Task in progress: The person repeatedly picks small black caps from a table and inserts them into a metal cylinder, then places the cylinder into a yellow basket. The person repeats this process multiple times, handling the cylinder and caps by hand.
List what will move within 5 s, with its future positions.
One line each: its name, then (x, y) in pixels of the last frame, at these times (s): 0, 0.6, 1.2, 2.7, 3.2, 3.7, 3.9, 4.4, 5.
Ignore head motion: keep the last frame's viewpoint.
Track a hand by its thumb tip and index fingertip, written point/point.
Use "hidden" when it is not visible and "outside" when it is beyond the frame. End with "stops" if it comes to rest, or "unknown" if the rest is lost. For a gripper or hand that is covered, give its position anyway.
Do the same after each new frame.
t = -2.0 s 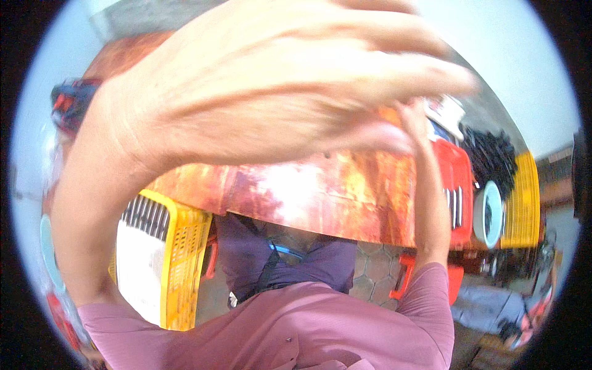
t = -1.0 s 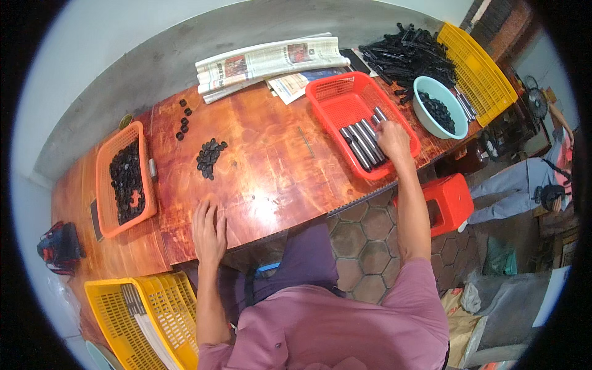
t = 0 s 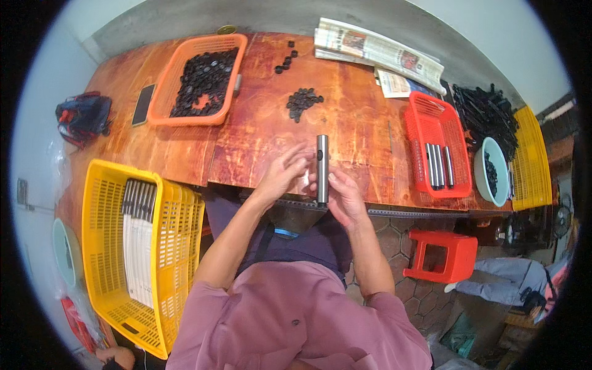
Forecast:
metal cylinder with side hole: (322, 169) (297, 164) (282, 161) (287, 161) (286, 160) (294, 161) stops
thin metal rod tool: (389, 137) (389, 137) (389, 137) (389, 137) (392, 135) (374, 138) (371, 138) (347, 142) (331, 141)
left hand: (303, 159)/(307, 147) (297, 160)/(302, 151) (285, 155)/(288, 146) (288, 158)/(290, 143) (285, 152)/(290, 145) (294, 154)/(298, 147) stops
right hand: (332, 173)/(318, 165) (304, 173)/(296, 171) (327, 124)/(329, 118) (328, 144)/(330, 137) (394, 141)/(398, 137) (383, 145)/(384, 142) (381, 144)/(381, 144) (346, 146)/(344, 140) (328, 141)/(326, 138)

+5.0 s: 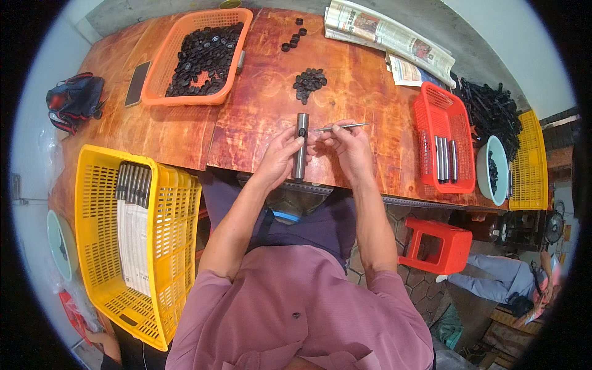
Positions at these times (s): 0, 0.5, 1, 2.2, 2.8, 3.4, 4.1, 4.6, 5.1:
metal cylinder with side hole: (301, 146) (301, 146) (298, 146) (298, 145) (301, 145) (297, 153) (299, 171) (305, 166) (304, 161)
thin metal rod tool: (341, 127) (329, 135) (328, 137) (395, 120) stops
small black oval cap: hidden hidden hidden (326, 130) (316, 131) (301, 139) hidden hidden hidden
left hand: (302, 137)/(308, 130) (303, 136)/(309, 128) (298, 134)/(302, 130) (299, 136)/(305, 129) (303, 137)/(309, 126) (297, 138)/(304, 137) (301, 146)/(313, 156) (306, 151)/(315, 161) (308, 157)/(313, 157)
right hand: (336, 126)/(335, 122) (324, 133)/(317, 131) (322, 134)/(315, 134) (327, 135)/(333, 124) (319, 137)/(321, 126) (306, 148)/(306, 134) (309, 141)/(307, 133) (320, 139)/(319, 126) (324, 141)/(321, 127)

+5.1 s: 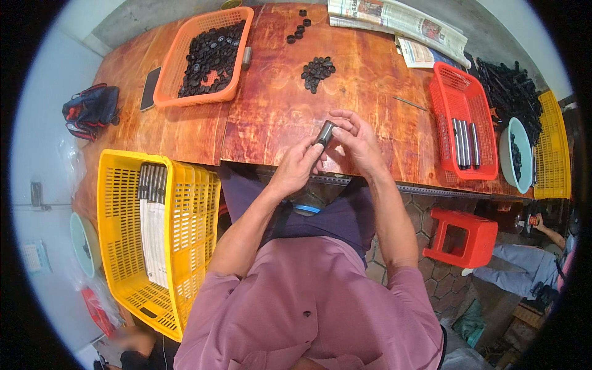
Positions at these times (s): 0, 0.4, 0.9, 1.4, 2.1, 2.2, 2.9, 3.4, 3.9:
metal cylinder with side hole: (316, 150) (310, 129) (313, 134) (314, 138) (314, 137) (312, 139) (315, 139) (313, 140) (311, 134)
left hand: (320, 146)/(326, 146) (315, 137)/(315, 120) (314, 142)/(317, 125) (315, 147)/(317, 130) (315, 145)/(316, 130) (313, 146)/(313, 130) (313, 149)/(313, 132) (314, 148)/(314, 131) (314, 142)/(312, 126)
right hand: (335, 129)/(332, 114) (334, 123)/(328, 115) (335, 136)/(333, 125) (336, 141)/(337, 129) (322, 107)/(329, 103) (321, 107)/(328, 103) (323, 107)/(328, 105) (322, 107)/(328, 104) (323, 100)/(330, 102)

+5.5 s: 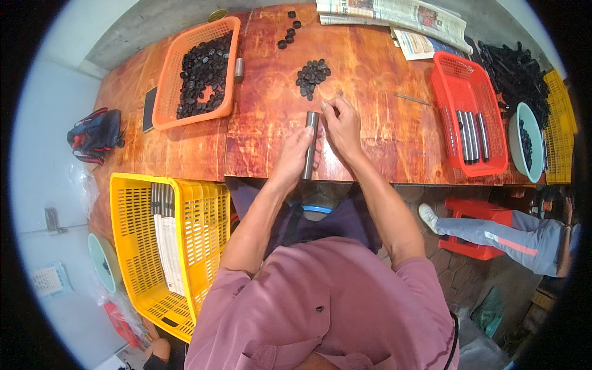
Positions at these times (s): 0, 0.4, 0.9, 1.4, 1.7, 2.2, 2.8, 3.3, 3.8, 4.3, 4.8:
metal cylinder with side hole: (310, 145) (309, 137) (308, 142) (312, 142) (312, 143) (313, 145) (314, 147) (313, 156) (321, 151) (312, 128) (315, 132)
small black oval cap: hidden (316, 128) (341, 120) (342, 119) (335, 121) (314, 132) (317, 134) hidden hidden hidden hidden
left hand: (310, 127)/(319, 134) (315, 131)/(309, 115) (305, 131)/(314, 127) (313, 135)/(318, 126) (316, 138)/(319, 125) (317, 143)/(320, 124) (317, 145)/(321, 127) (315, 135)/(326, 147) (327, 139)/(333, 150) (317, 134)/(313, 118) (318, 139)/(316, 122)
right hand: (325, 104)/(328, 110) (317, 128)/(318, 124) (347, 124)/(343, 112) (345, 123)/(349, 115) (338, 126)/(340, 117) (322, 138)/(321, 126) (323, 142)/(322, 131) (325, 127)/(325, 118) (332, 123)/(332, 116) (331, 114)/(328, 108) (335, 125)/(332, 118)

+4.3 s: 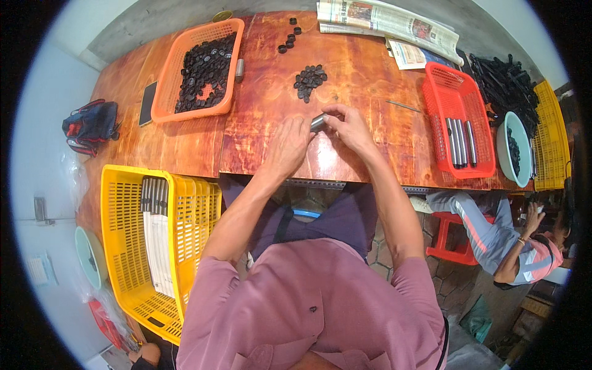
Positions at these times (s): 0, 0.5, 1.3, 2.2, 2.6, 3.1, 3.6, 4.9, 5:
metal cylinder with side hole: (308, 129) (310, 133) (312, 137) (312, 140) (312, 143) (312, 130) (295, 137) (302, 146) (302, 146)
left hand: (312, 136)/(309, 120) (313, 140)/(312, 124) (314, 143)/(313, 129) (312, 149)/(312, 131) (312, 151)/(312, 135) (313, 136)/(310, 123) (293, 121)/(307, 124) (301, 122)/(314, 138) (301, 123)/(314, 138)
right hand: (326, 117)/(323, 112) (330, 128)/(327, 121) (323, 110)/(330, 110) (321, 106)/(326, 104) (321, 108)/(326, 106) (331, 95)/(333, 102) (333, 95)/(333, 104) (326, 98)/(328, 104) (326, 98)/(328, 105)

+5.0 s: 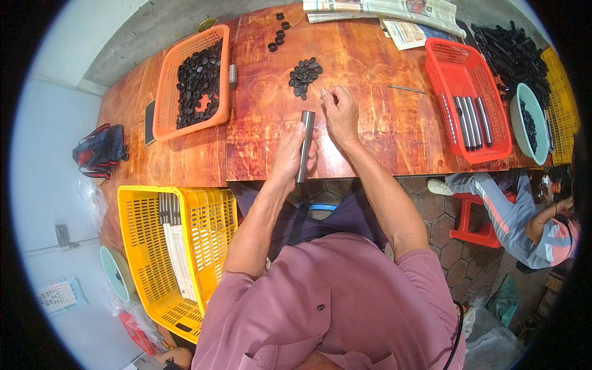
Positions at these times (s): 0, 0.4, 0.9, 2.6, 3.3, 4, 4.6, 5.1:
metal cylinder with side hole: (304, 146) (305, 147) (300, 142) (309, 142) (316, 140) (320, 144) (319, 146) (323, 142)
left hand: (299, 123)/(315, 136) (302, 125)/(317, 137) (290, 122)/(306, 128) (317, 140)/(319, 133) (321, 146)/(318, 127) (326, 150)/(323, 135) stops
right hand: (324, 91)/(327, 98) (327, 92)/(328, 96) (291, 367)/outside (363, 145)/(361, 134) (335, 125)/(331, 123) (341, 138)/(340, 133) (326, 109)/(332, 104) (327, 110)/(333, 104)

